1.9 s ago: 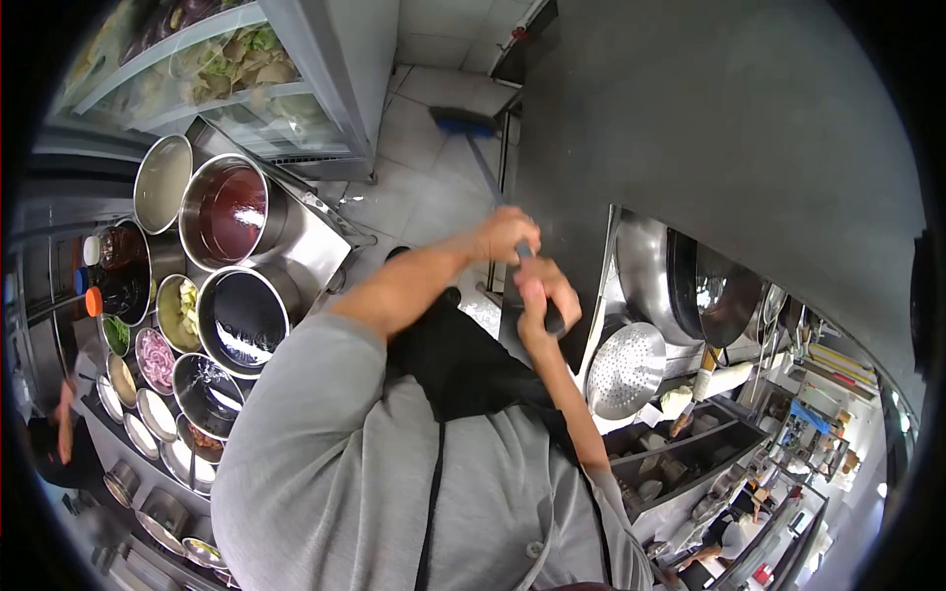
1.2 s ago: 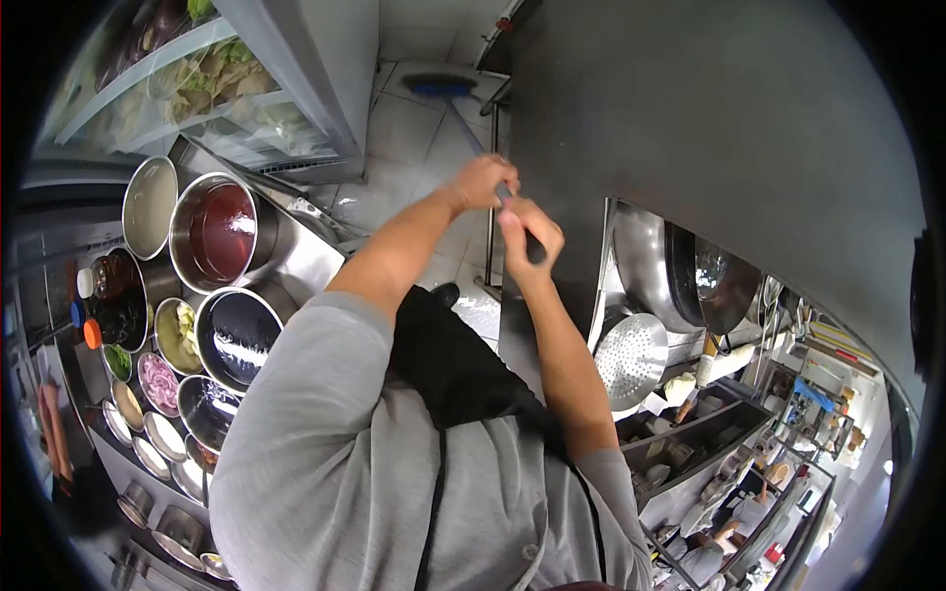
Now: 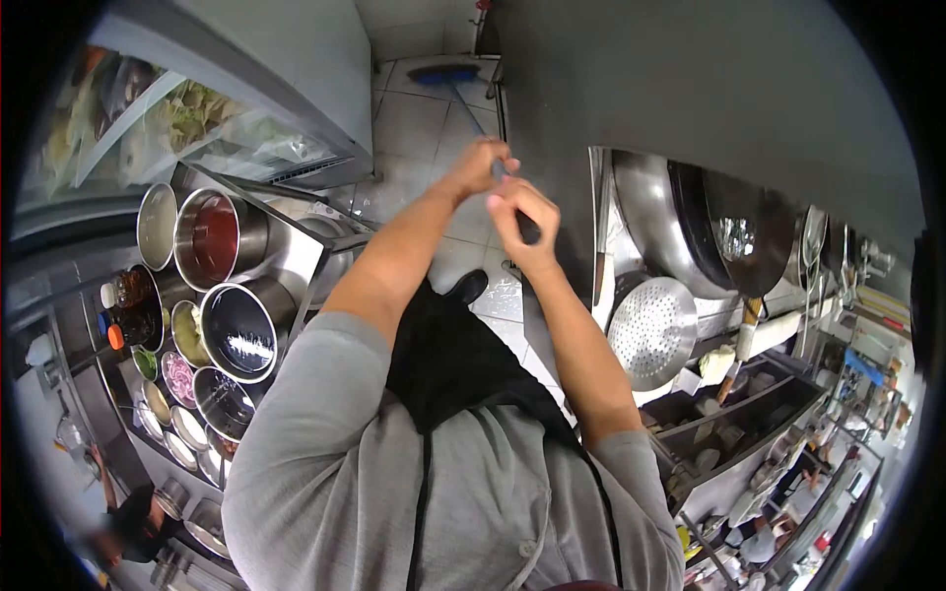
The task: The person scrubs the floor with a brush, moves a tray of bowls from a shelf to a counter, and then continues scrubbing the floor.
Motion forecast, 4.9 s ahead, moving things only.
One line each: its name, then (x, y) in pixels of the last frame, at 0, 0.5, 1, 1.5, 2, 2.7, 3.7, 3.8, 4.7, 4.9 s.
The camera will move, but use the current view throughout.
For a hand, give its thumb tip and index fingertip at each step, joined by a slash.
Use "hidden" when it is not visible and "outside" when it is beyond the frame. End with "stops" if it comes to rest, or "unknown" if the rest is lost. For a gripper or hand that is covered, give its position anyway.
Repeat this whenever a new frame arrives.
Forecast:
long-handled blue floor brush: (479, 129) (475, 128) (459, 153) (493, 319) (465, 359) (438, 288) (440, 278) (428, 263) (442, 323) (433, 350)
left hand: (512, 174)/(502, 166) (490, 178)/(484, 160) (466, 204)/(473, 186) (498, 285)/(486, 273) (500, 378)/(486, 366) (458, 312)/(455, 299) (476, 308)/(468, 302) (467, 291)/(457, 286) (461, 375)/(454, 383) (456, 421)/(450, 429)
right hand: (495, 203)/(507, 210) (482, 216)/(491, 199) (484, 276)/(489, 252) (498, 443)/(514, 404) (495, 520)/(512, 496) (460, 435)/(471, 402) (472, 435)/(468, 408) (448, 376)/(443, 351) (431, 304)/(418, 282) (429, 337)/(419, 319)

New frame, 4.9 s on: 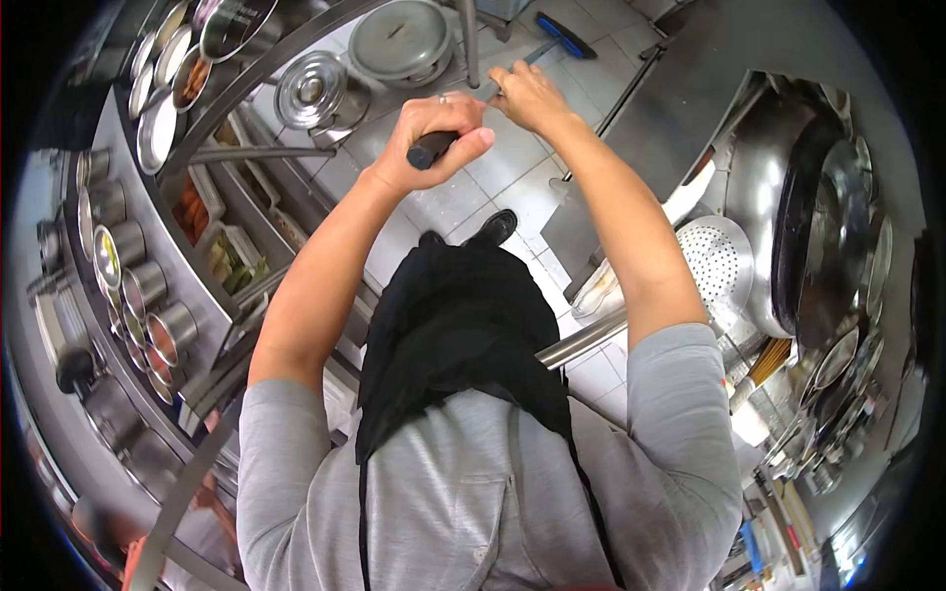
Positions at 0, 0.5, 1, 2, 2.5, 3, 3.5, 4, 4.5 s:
long-handled blue floor brush: (507, 81) (397, 214) (377, 365) (406, 387) (410, 476) (446, 509) (479, 408) (451, 481) (457, 509)
left hand: (487, 135)/(467, 145) (331, 317)/(320, 323) (330, 478)/(329, 474) (433, 501)/(432, 504) (443, 559)/(448, 560) outside (497, 506)/(490, 509) (460, 580)/(457, 577) outside
right hand: (490, 103)/(496, 80) (382, 222)/(391, 199) (369, 353)/(367, 333) (420, 376)/(417, 369) (426, 454)/(418, 453) (458, 514)/(454, 510) (465, 386)/(472, 378) (437, 475)/(437, 467) (455, 507)/(453, 504)

